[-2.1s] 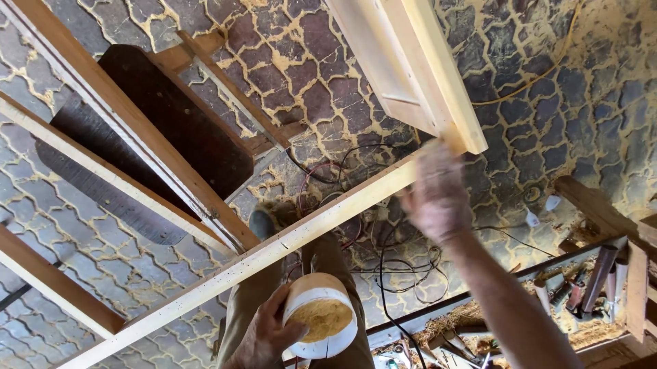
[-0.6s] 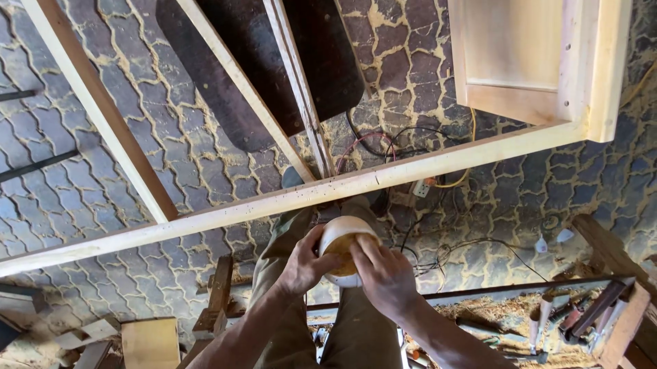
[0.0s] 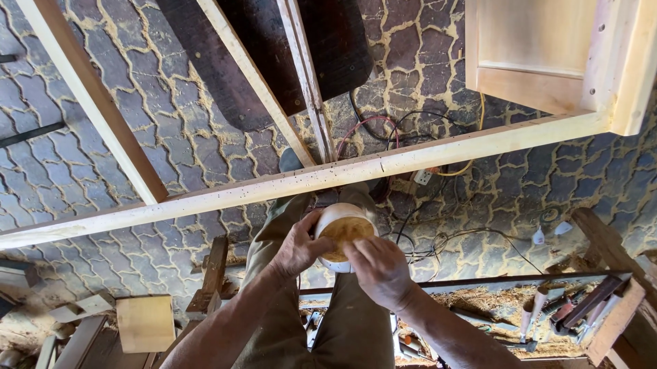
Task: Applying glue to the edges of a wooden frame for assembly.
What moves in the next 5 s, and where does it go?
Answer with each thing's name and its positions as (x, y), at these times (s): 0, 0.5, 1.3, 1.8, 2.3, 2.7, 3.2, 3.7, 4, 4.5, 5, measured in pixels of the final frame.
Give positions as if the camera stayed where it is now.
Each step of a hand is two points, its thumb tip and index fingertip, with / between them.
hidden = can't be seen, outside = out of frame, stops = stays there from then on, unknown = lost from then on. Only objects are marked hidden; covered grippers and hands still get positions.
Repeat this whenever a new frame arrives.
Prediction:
white plastic cup of sawdust: (346, 236) (345, 248) (329, 284) (326, 268) (335, 247) (352, 234) (352, 243) (347, 246) (335, 256) (284, 282) (243, 284)
left hand: (331, 244)/(333, 221) (330, 255)/(330, 234) (314, 292)/(317, 257) (312, 276)/(310, 248) (319, 259)/(321, 234) (339, 242)/(341, 217) (341, 248)/(338, 227) (334, 254)/(333, 233) (320, 263)/(323, 237) (263, 293)/(274, 266) (216, 299)/(234, 262)
right hand: (349, 252)/(349, 246) (359, 193)/(390, 162) (357, 193)/(375, 159) (382, 185)/(405, 154) (412, 213)/(414, 216) (357, 247)/(360, 240) (455, 155)/(478, 138) (393, 183)/(446, 149) (434, 178)/(507, 135) (289, 214)/(304, 177) (281, 218)/(300, 179)

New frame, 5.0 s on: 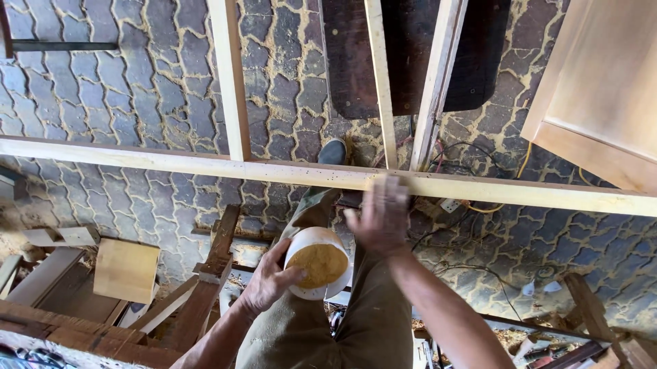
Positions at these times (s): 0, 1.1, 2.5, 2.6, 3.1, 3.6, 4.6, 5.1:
white plastic cup of sawdust: (317, 263) (395, 258) (276, 242) (277, 241) (292, 239) (287, 245) (265, 266) (260, 258)
left hand: (298, 272)/(304, 239) (384, 263)/(387, 251) (261, 255)/(255, 231) (265, 247)/(257, 226) (279, 247)/(286, 232) (267, 250)/(276, 234) (244, 273)/(259, 250) (239, 268)/(255, 242)
right hand: (350, 209)/(378, 177) (541, 214)/(600, 196) (325, 210)/(329, 195) (291, 247)/(290, 241) (291, 242)/(295, 241) (334, 211)/(370, 181) (306, 208)/(334, 174) (329, 215)/(344, 180)

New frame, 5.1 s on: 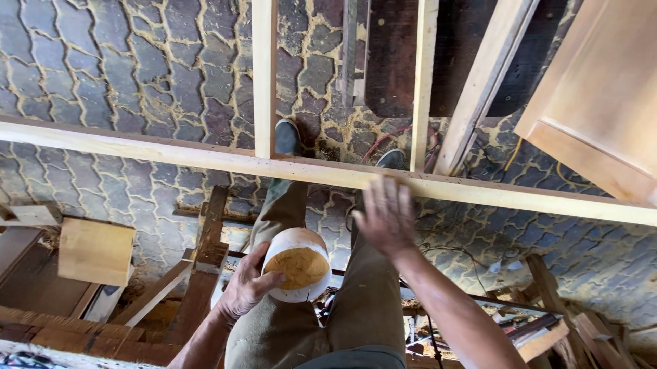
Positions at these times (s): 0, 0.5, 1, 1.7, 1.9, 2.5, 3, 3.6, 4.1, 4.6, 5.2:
white plastic cup of sawdust: (297, 264) (309, 259) (311, 257) (331, 256) (315, 252) (236, 253) (285, 238) (267, 226) (252, 242) (239, 254) (240, 258)
left hand: (280, 277)/(286, 246) (292, 271)/(298, 245) (294, 269)/(300, 240) (315, 266)/(316, 238) (299, 264)/(303, 237) (216, 271)/(229, 241) (266, 255)/(271, 229) (248, 239)/(257, 217) (234, 259)/(245, 231) (222, 271)/(235, 241) (223, 274)/(235, 247)
right hand: (355, 214)/(371, 180) (381, 205)/(437, 179) (387, 210)/(433, 183) (378, 209)/(417, 176) (401, 212)/(447, 186) (255, 209)/(258, 168) (288, 259)/(286, 248) (276, 185)/(279, 181) (277, 201)/(283, 162) (243, 201)/(234, 157) (284, 205)/(309, 162)

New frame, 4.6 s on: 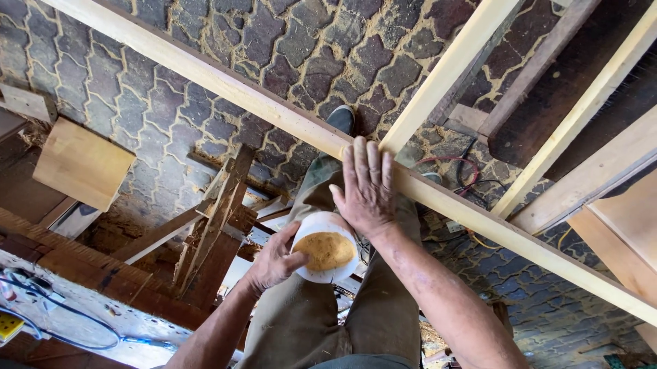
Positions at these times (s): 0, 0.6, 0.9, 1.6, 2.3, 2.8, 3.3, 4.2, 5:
white plastic cup of sawdust: (324, 247) (324, 251) (305, 249) (287, 239) (333, 243) (287, 201) (245, 186) (184, 190) (165, 189)
left hand: (309, 260)/(316, 230) (308, 263)/(316, 236) (285, 262)/(295, 231) (266, 254)/(277, 219) (312, 254)/(320, 223) (266, 216)/(271, 195) (216, 196)/(237, 174) (152, 202)/(182, 174) (134, 202)/(162, 176)
right hand: (330, 189)/(352, 147) (366, 206)/(415, 177) (332, 187)/(363, 152) (338, 196)/(357, 157) (422, 235)/(479, 218) (298, 214)/(299, 218) (269, 143)/(275, 142) (296, 170)/(339, 131) (167, 103)/(163, 36)

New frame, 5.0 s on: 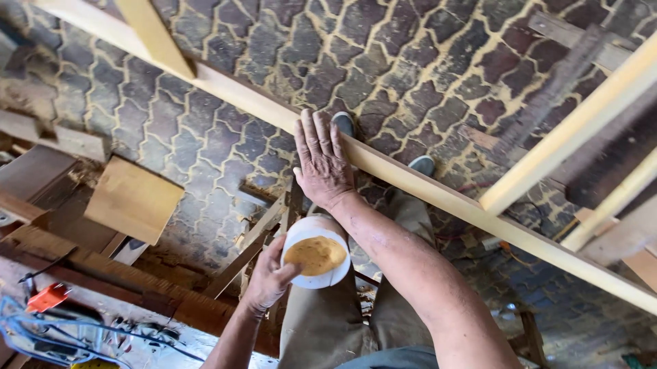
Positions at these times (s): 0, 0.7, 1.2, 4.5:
white plastic cup of sawdust: (316, 252) (340, 260) (285, 254) hidden
left hand: (298, 267)/(306, 239) (319, 274)/(325, 245) (269, 272)/(275, 239) (541, 323)/(542, 291)
right hand: (299, 170)/(309, 119) (398, 222)/(449, 195) (247, 153)/(250, 94) unknown

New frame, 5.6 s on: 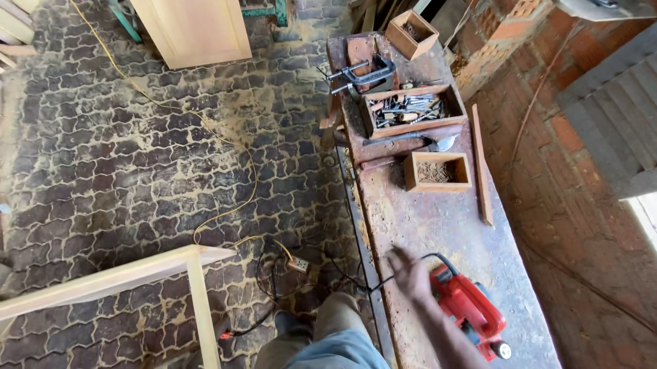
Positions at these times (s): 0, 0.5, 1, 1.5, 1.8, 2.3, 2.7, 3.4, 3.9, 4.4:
small white glue bottle with nozzle: (446, 144) (444, 143) (436, 118) (255, 347) outside outside outside (199, 283) (213, 286) (217, 324)
right hand: (395, 256)/(393, 247) (456, 145)/(465, 143) (456, 110)/(458, 114) (284, 307)/(277, 301) outside (265, 348)/(266, 336) (205, 208)/(208, 206) (149, 214)/(150, 214) (147, 266)/(140, 278) (183, 269)/(197, 294)

